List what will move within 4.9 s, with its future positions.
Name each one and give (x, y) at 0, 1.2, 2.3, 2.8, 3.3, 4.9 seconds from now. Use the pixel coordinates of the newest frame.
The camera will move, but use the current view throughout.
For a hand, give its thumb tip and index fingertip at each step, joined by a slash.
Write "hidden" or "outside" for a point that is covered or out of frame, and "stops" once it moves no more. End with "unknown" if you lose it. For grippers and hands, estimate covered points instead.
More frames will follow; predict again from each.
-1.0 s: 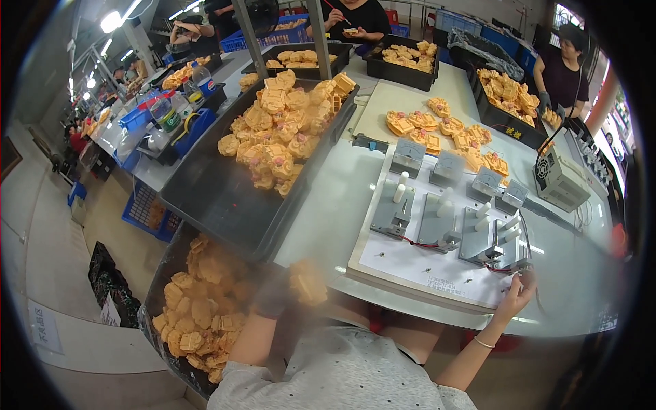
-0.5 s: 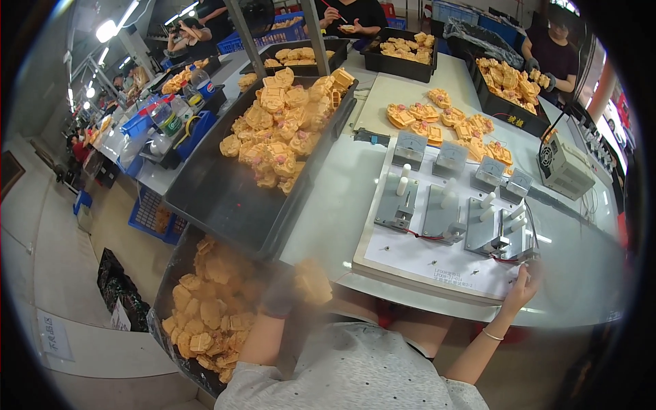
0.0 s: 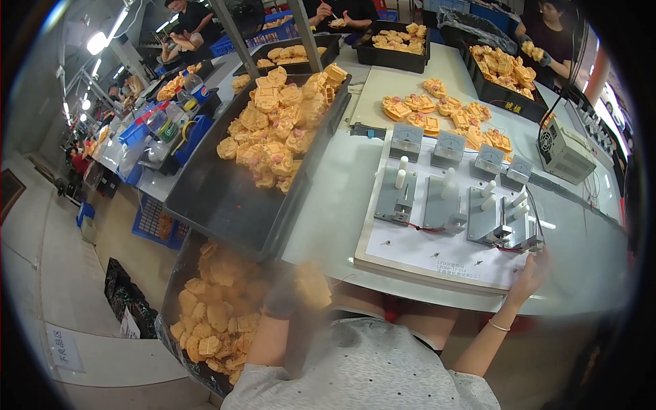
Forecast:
orange plastic toy part: (313, 285) (312, 250) (395, 161) (398, 165) hidden (372, 171)
left hand: (302, 291)/(302, 279) (301, 250)/(304, 229) (396, 156)/(408, 154) (396, 169)/(408, 170) (405, 180)/(400, 182) (356, 235)/(352, 230)
right hand: (532, 255)/(544, 247) (394, 244)/(401, 218) (389, 260)/(389, 228) (391, 255)/(394, 224) (376, 253)/(386, 217) (415, 268)/(426, 222)

